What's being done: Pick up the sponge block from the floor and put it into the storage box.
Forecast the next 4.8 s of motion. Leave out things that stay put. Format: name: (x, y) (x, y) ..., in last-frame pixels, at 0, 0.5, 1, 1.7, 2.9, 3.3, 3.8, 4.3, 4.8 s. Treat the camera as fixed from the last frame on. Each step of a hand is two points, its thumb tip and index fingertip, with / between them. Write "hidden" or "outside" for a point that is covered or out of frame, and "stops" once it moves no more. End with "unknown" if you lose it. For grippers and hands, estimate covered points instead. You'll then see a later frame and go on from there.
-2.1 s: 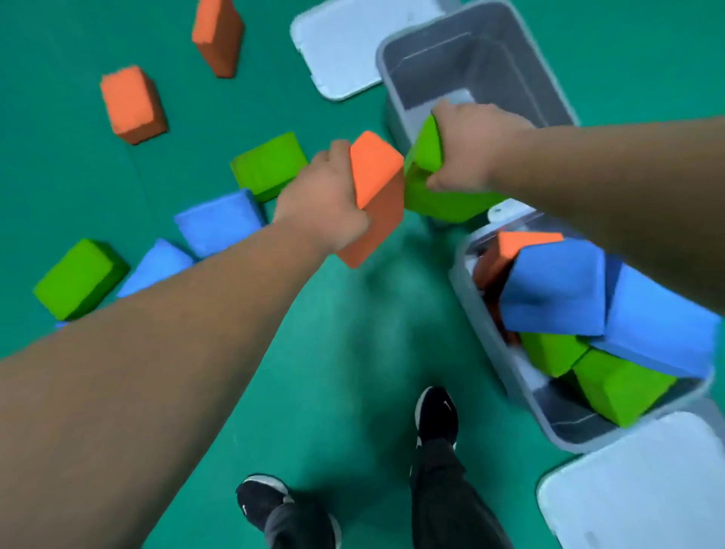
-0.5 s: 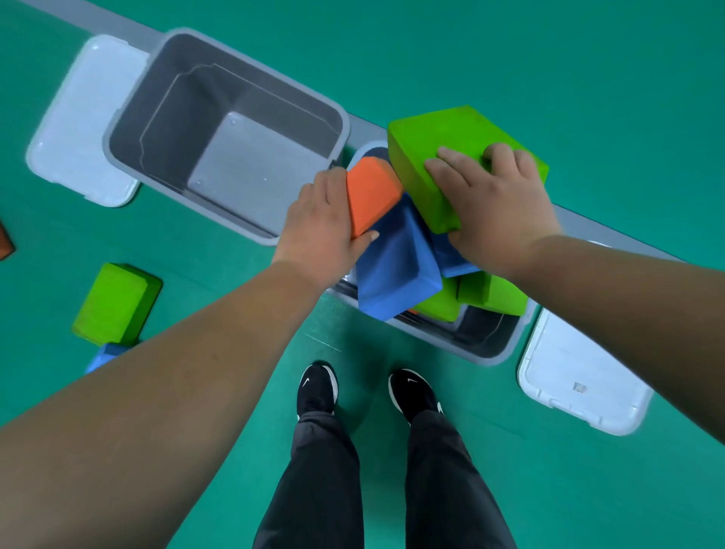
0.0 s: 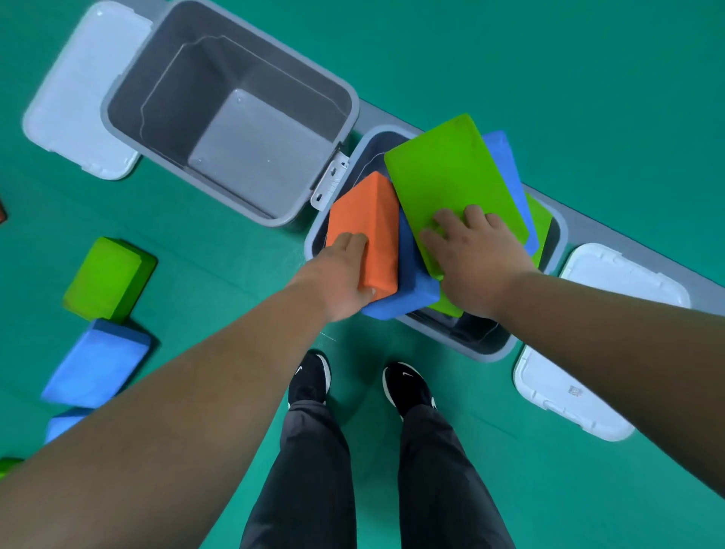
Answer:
orange sponge block: (365, 232) (363, 237) (371, 277) stops
left hand: (372, 291)/(364, 241) (364, 267)/(332, 253) (127, 426)/(132, 429) outside outside outside outside outside outside
right hand: (456, 277)/(437, 244) (403, 231)/(411, 210) (102, 405)/(113, 363) outside outside outside outside outside outside

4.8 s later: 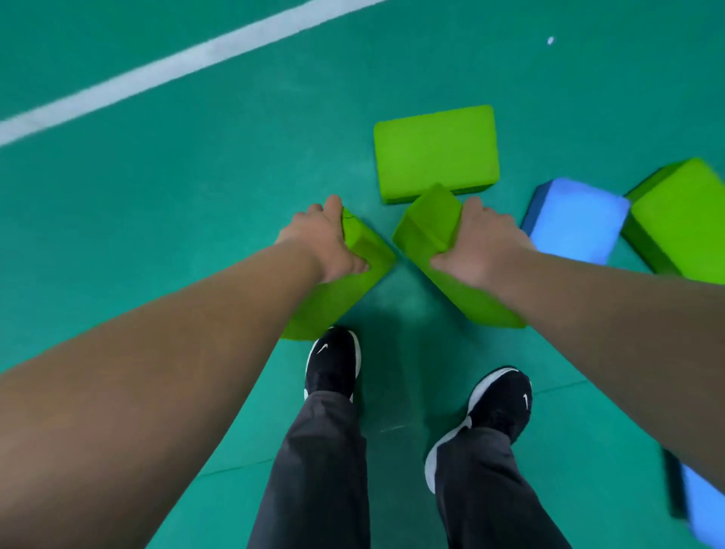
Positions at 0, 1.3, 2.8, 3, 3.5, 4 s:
green sponge block: (459, 258) outside outside outside stops
green sponge block: (338, 275) outside outside outside stops
blue sponge block: (702, 504) (702, 504) (702, 504) (702, 504) (702, 504) outside
left hand: (368, 269)/(335, 221) outside outside outside outside outside
right hand: (431, 261)/(469, 220) outside outside outside outside outside

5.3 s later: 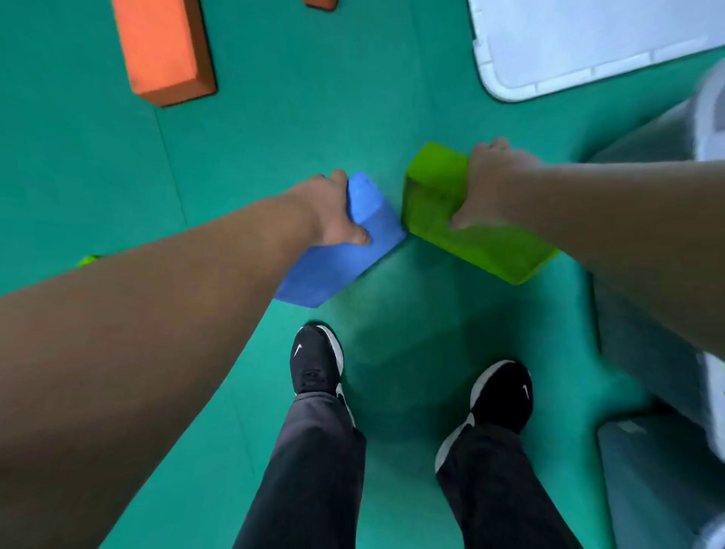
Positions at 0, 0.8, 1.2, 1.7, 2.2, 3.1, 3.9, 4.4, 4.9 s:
green sponge block: (476, 215) outside outside outside stops
blue sponge block: (340, 243) outside outside outside stops
blue sponge block: (196, 314) (196, 314) (196, 314) (196, 314) (196, 314) (196, 314) (217, 330) (218, 340) (159, 346)
green sponge block: (88, 260) (88, 260) (88, 260) (88, 260) (88, 260) (88, 260) (81, 312) (71, 322) (109, 252)
left hand: (368, 245)/(337, 202) outside outside outside (299, 202)/(299, 207) (52, 424)/(66, 416) (174, 375)/(147, 345) (184, 388)/(153, 357) (127, 358)/(104, 362)
right hand: (447, 233)/(479, 174) outside outside outside (430, 135)/(443, 116) (12, 340)/(35, 326) (107, 312)/(99, 267) (104, 330)/(98, 281) (117, 248)/(91, 212)

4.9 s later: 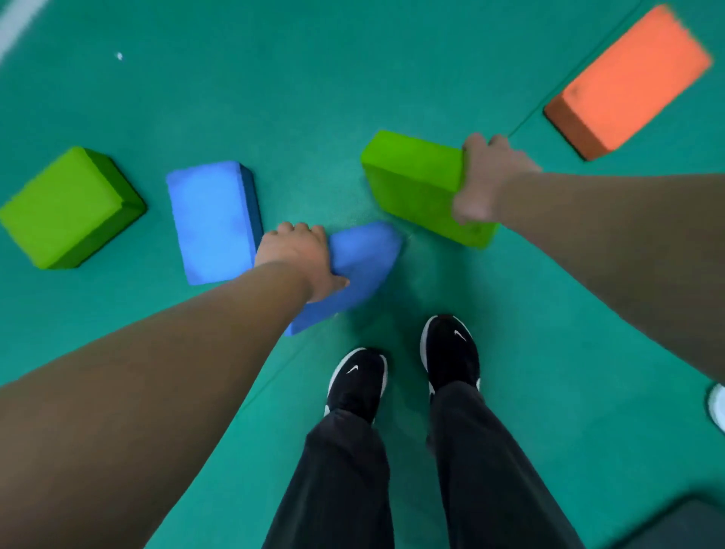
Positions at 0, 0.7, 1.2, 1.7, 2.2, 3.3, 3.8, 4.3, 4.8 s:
blue sponge block: (346, 272) (510, 290) outside outside outside stops
green sponge block: (428, 188) (675, 371) outside outside outside hidden hidden hidden hidden
left hand: (350, 281)/(314, 246) (555, 339)/(539, 266) outside outside outside (626, 298)/(593, 291) (241, 102)/(236, 115) (126, 199)/(120, 202) (130, 231)/(102, 214)
right hand: (461, 215)/(475, 164) (664, 413)/outside outside outside outside outside (343, 32)/outside (188, 156)/(212, 114) (192, 219)/(194, 172)

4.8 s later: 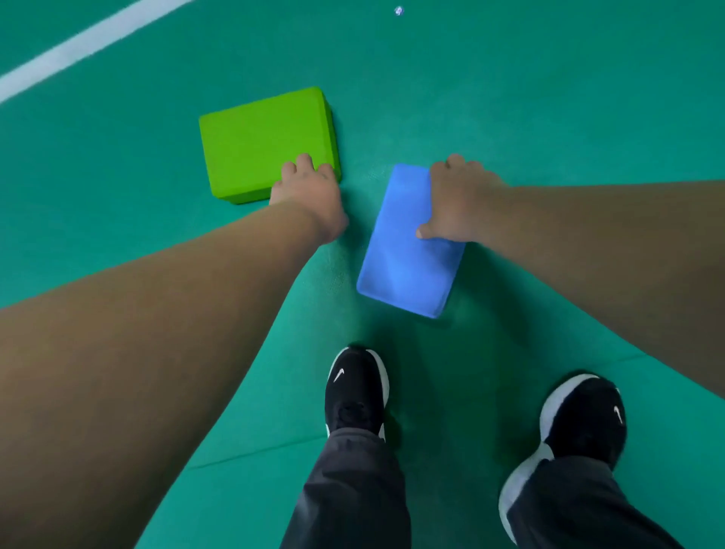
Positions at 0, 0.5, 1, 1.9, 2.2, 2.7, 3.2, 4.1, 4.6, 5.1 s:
green sponge block: (270, 145) (264, 139) (272, 146) (527, 144) outside hidden outside hidden outside outside
blue sponge block: (413, 240) (423, 250) (414, 246) (625, 226) outside outside outside outside outside outside
left hand: (338, 212)/(317, 179) (308, 202)/(291, 127) (321, 172)/(283, 99) (490, 197)/(463, 101) outside unknown
right hand: (417, 237)/(442, 183) (398, 233)/(414, 167) (387, 235)/(399, 174) (612, 220)/(674, 139) outside outside outside unknown

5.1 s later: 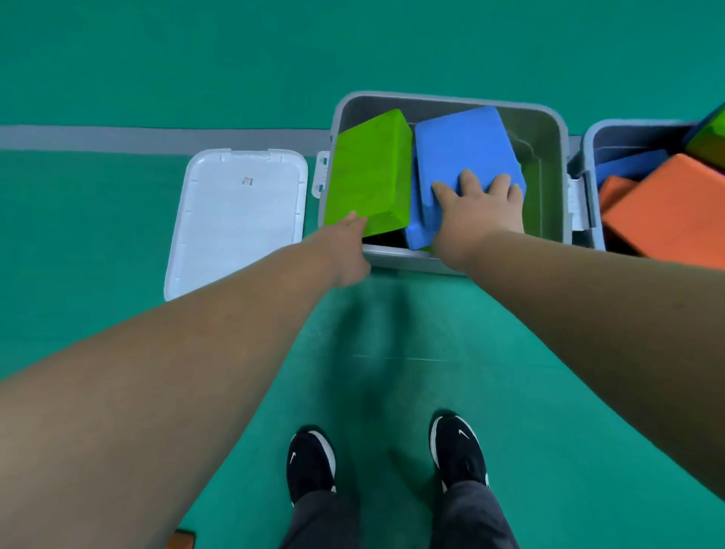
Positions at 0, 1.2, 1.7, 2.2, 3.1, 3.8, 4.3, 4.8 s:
blue sponge block: (467, 164) hidden hidden hidden hidden (455, 174) stops
orange sponge block: (181, 540) (181, 540) (181, 540) outside (158, 507) (144, 335) (227, 136) (508, 27)
orange sponge block: (109, 400) (109, 400) (109, 400) (101, 396) (122, 399) (228, 289) (362, 98) (640, 66)
left hand: (361, 264)/(364, 213) (59, 522)/(86, 519) outside outside/(77, 543) (107, 512)/(61, 517) (72, 333)/(47, 323) (216, 72)/(122, 54) (577, 2)/outside
right hand: (447, 231)/(443, 189) (89, 446)/(99, 427) unknown

